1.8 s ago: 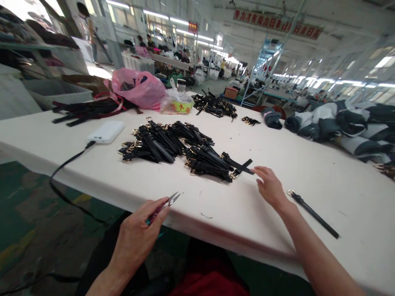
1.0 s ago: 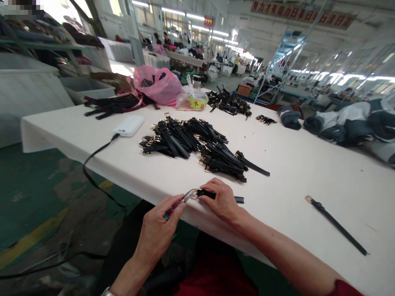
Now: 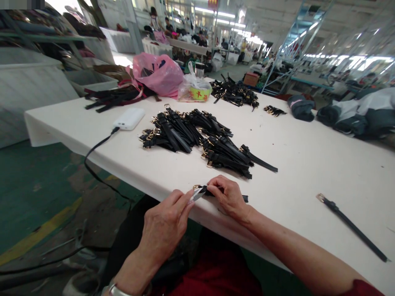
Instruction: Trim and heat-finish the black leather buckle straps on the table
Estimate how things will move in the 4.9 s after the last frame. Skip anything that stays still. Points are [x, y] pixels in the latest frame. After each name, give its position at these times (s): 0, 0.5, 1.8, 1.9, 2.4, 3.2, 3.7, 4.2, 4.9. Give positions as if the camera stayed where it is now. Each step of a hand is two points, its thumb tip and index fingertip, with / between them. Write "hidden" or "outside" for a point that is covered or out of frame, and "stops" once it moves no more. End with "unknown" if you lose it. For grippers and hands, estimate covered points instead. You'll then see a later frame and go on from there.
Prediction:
metal thread snips: [196, 196] [202, 197] [189, 200] [189, 200] [189, 198] [190, 201] [180, 204] [167, 206] [151, 213]
black leather buckle strap: [217, 192] [218, 193] [207, 193] [207, 193] [206, 192] [215, 194] [217, 192] [343, 194] [357, 204]
left hand: [192, 204]/[195, 193] [196, 200]/[200, 196] [186, 206]/[191, 200] [187, 206]/[192, 201] [186, 204]/[191, 197] [187, 205]/[193, 202] [179, 209]/[184, 201] [169, 209]/[173, 200] [148, 222]/[154, 208]
right hand: [208, 187]/[208, 192] [208, 188]/[209, 194] [204, 192]/[203, 197] [203, 190]/[204, 196] [200, 189]/[203, 193] [206, 183]/[209, 192] [209, 198]/[211, 193] [336, 193]/[341, 188] [160, 257]/[159, 221]

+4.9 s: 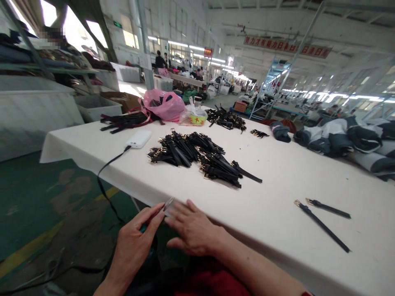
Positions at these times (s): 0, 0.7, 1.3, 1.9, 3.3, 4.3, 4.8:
metal thread snips: [164, 209] [170, 207] [181, 207] [183, 207] [191, 202] [197, 204] [198, 205]
black leather buckle strap: hidden [215, 173] [210, 197] [209, 201] [202, 199] [205, 199] [206, 200]
left hand: [163, 214]/[165, 207] [172, 211]/[172, 206] [184, 208]/[185, 202] [185, 209]/[187, 202] [186, 206]/[192, 203] [194, 210]/[197, 203] [193, 211]/[197, 207]
right hand: [169, 245]/[167, 219] [213, 176]/[210, 173] [206, 202]/[199, 193] [200, 199]/[199, 202] [199, 195]/[200, 200] [202, 194]/[203, 201] [203, 193]/[205, 200]

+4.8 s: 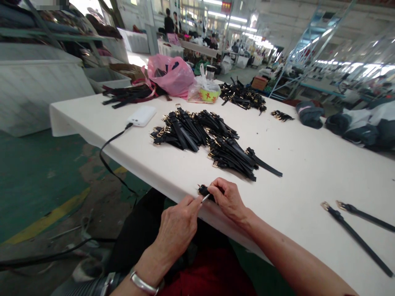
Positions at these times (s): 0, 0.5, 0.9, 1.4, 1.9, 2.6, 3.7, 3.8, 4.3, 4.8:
metal thread snips: [204, 198] [181, 200] [181, 200] [186, 196] [181, 202] [181, 205] [182, 204] [183, 203] [194, 203] [199, 202]
black leather buckle strap: [213, 194] [219, 203] [235, 196] [361, 232] stops
black leather buckle strap: [265, 164] [265, 164] [265, 164] [265, 164] [263, 162] [232, 180] [225, 181] [224, 189] [223, 193] [223, 193]
left hand: [197, 205]/[203, 200] [182, 202]/[186, 194] [181, 205]/[185, 195] [186, 203]/[188, 193] [181, 206]/[185, 198] [181, 209]/[186, 200] [183, 208]/[188, 200] [183, 208]/[188, 200] [192, 207]/[197, 199] [195, 208]/[201, 198]
right hand: [210, 186]/[212, 194] [227, 237]/[208, 219] [235, 200]/[229, 193] [304, 182]/[307, 169] [267, 165]/[262, 160] [233, 178]/[224, 169] [232, 183]/[220, 176] [230, 191]/[218, 183] [217, 201]/[211, 194] [215, 193]/[214, 197]

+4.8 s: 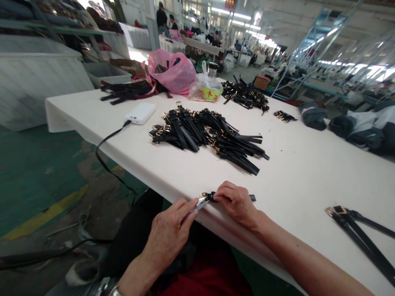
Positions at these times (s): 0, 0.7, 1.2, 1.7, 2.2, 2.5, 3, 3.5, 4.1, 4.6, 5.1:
metal thread snips: [199, 206] [204, 201] [204, 201] [207, 200] [205, 201] [209, 199] [212, 197] [211, 202] [194, 203] [202, 205] [216, 213]
black leather buckle strap: [225, 197] [226, 197] [226, 197] [230, 196] [229, 195] [230, 195] [231, 196] [230, 198] [223, 200] [224, 202] [241, 217]
left hand: [195, 212]/[201, 201] [195, 209]/[204, 199] [190, 211]/[204, 201] [200, 206]/[205, 198] [200, 205]/[205, 200] [204, 202]/[208, 198] [207, 199]/[206, 204] [206, 200]/[206, 209] [203, 208]/[198, 192] [210, 210]/[211, 208] [223, 220]/[217, 218]
right hand: [216, 197]/[214, 200] [214, 194]/[216, 199] [213, 194]/[216, 200] [217, 189]/[218, 195] [217, 190]/[218, 196] [217, 190]/[220, 196] [215, 191]/[219, 197] [218, 190]/[221, 197] [242, 208]/[250, 216] [217, 213]/[216, 204] [230, 224]/[227, 219]

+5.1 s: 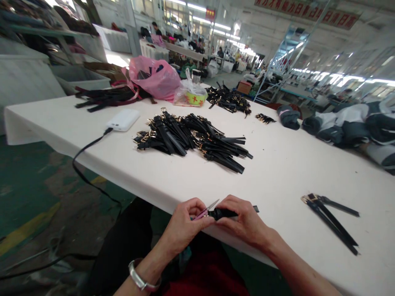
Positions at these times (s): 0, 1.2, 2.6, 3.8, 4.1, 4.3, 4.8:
metal thread snips: [205, 212] [173, 205] [182, 200] [199, 196] [200, 194] [200, 194] [199, 199]
black leather buckle strap: [228, 213] [332, 216] stops
black leather buckle strap: hidden [221, 157] [210, 192] [216, 193] stops
left hand: [212, 218]/[206, 217] [182, 207]/[182, 203] [184, 203]/[187, 195] [195, 200]/[200, 195] [194, 201]/[201, 197] [192, 199]/[201, 198] [192, 203]/[198, 202]
right hand: [218, 220]/[215, 216] [205, 159]/[204, 160] [204, 193]/[203, 189] [208, 189]/[212, 195] [207, 189]/[211, 195] [207, 190]/[212, 196] [210, 184]/[214, 191]

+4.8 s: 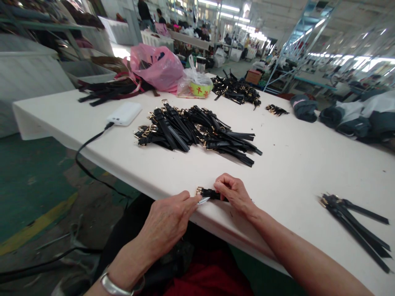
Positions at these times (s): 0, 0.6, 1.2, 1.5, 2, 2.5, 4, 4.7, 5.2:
metal thread snips: [202, 201] [198, 200] [198, 197] [199, 200] [192, 195] [185, 202] [196, 200] [195, 200] [187, 204]
left hand: [193, 205]/[201, 204] [192, 209]/[197, 200] [194, 205]/[199, 195] [194, 209]/[199, 198] [192, 200]/[196, 190] [188, 205]/[191, 195] [191, 208]/[199, 195] [186, 206]/[195, 198] [184, 209]/[190, 199]
right hand: [214, 184]/[219, 192] [213, 184]/[217, 191] [210, 188]/[215, 194] [210, 187]/[213, 192] [209, 189]/[213, 194] [205, 199]/[201, 192] [203, 193]/[206, 198] [212, 203]/[217, 209] [235, 205]/[227, 195]

